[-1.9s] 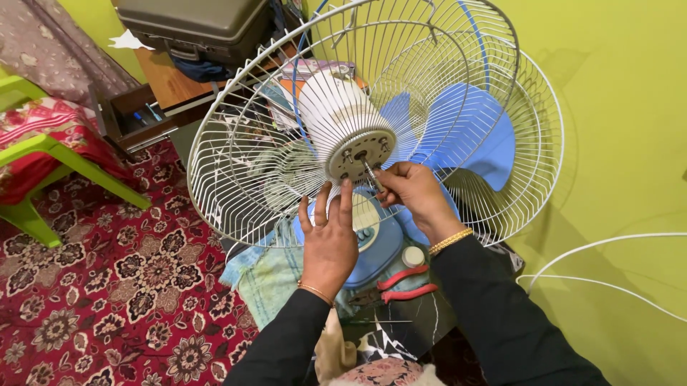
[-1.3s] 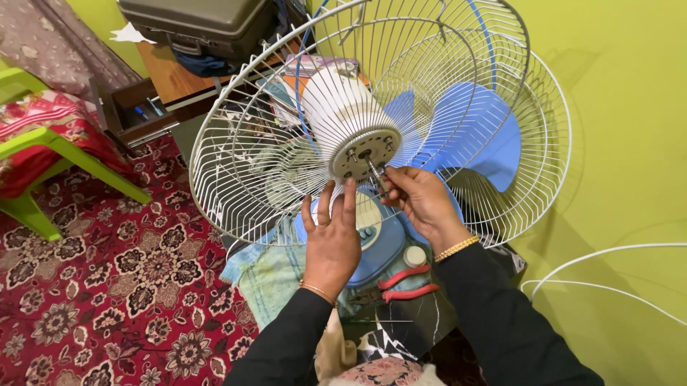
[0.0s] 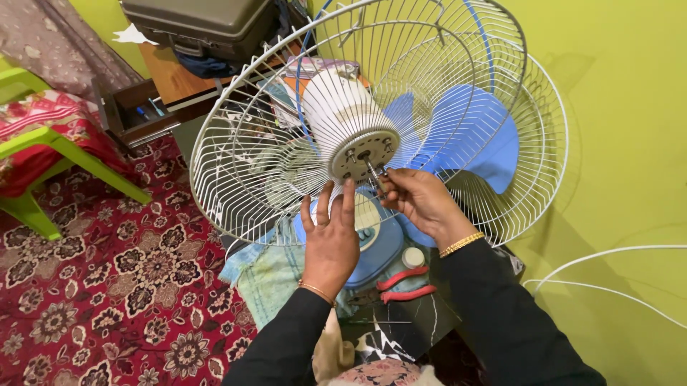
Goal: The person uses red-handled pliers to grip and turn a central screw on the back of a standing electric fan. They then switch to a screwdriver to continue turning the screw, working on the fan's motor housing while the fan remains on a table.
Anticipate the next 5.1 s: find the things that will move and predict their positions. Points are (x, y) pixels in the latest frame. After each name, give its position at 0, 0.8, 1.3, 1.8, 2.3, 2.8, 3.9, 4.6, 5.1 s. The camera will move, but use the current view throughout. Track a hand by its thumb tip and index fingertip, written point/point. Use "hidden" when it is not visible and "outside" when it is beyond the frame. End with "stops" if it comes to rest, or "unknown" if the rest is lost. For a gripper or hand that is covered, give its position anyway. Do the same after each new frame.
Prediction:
blue and white table fan: (356, 158) (358, 158) (360, 160) (365, 160) (365, 160) (365, 160) (360, 167) (354, 223) (350, 235)
left hand: (346, 225)/(347, 181) (349, 226)/(348, 182) (352, 228)/(350, 183) (402, 279)/(403, 235) (401, 291)/(409, 255) (359, 274)/(344, 252) (356, 215)/(338, 199) (360, 257)/(336, 230) (356, 275)/(336, 239)
right hand: (394, 169)/(384, 179) (384, 173)/(383, 183) (411, 221)/(407, 218) (451, 277)/(449, 268) (448, 279)/(454, 273) (422, 255)/(420, 247) (386, 257)/(395, 224) (396, 316)/(401, 277) (392, 330)/(396, 298)

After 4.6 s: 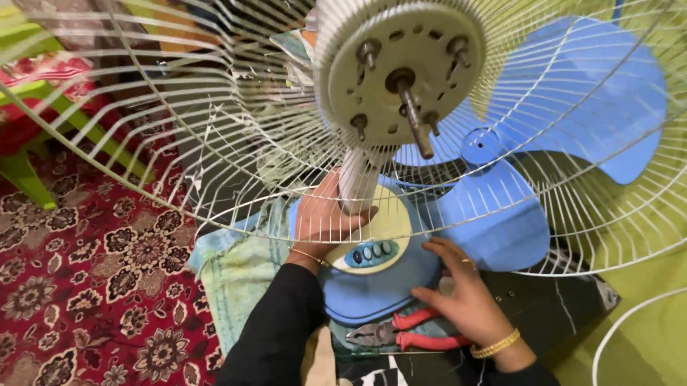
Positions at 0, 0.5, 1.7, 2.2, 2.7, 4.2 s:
red-handled pliers: (406, 331) (406, 331) (399, 253) (411, 238) (391, 166) (399, 134)
blue and white table fan: (381, 123) (374, 140) (380, 83) stops
small metal nut: (360, 122) (360, 122) (360, 122) (360, 122) (360, 122) (373, 67)
left hand: (375, 211)/(347, 177) (369, 230)/(346, 185) (347, 208)/(343, 190) (347, 201)/(344, 183) stops
right hand: (416, 292)/(425, 244) (409, 311)/(417, 270) (417, 281)/(421, 261) (428, 266)/(437, 247) (396, 204)/(377, 173) (426, 168)/(384, 148)

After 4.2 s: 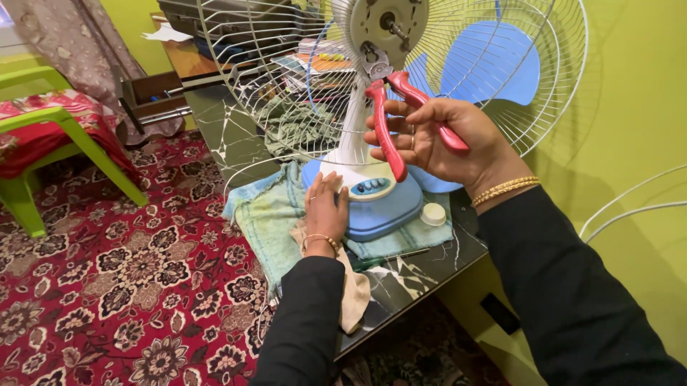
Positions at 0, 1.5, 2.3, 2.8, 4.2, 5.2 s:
red-handled pliers: (393, 99) (395, 100) (390, 88) (383, 92) (386, 103) (380, 114)
left hand: (345, 190)/(340, 179) (333, 153)/(335, 144) (339, 152)/(339, 142) stops
right hand: (418, 114)/(382, 104) (413, 114)/(391, 112) (415, 103)/(380, 94) (413, 111)/(374, 98) (412, 126)/(378, 105) (404, 136)/(364, 107)

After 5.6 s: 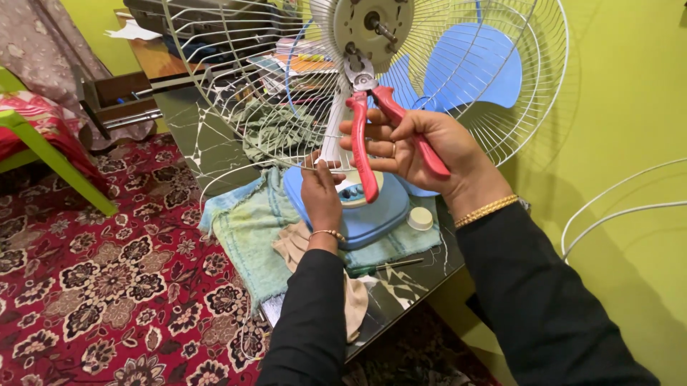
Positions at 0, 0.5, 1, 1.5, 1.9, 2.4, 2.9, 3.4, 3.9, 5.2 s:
red-handled pliers: (377, 112) (380, 108) (386, 110) (379, 114) (362, 114) (362, 113) (366, 116) (393, 156) (370, 128) (374, 104)
right hand: (402, 130)/(358, 113) (403, 122)/(383, 115) (403, 127)/(391, 120) (395, 128)/(358, 112) (378, 136)/(341, 108) (383, 132)/(345, 108) (376, 132)/(367, 118) (390, 179)/(361, 148) (387, 158)/(351, 135) (398, 118)/(370, 108)

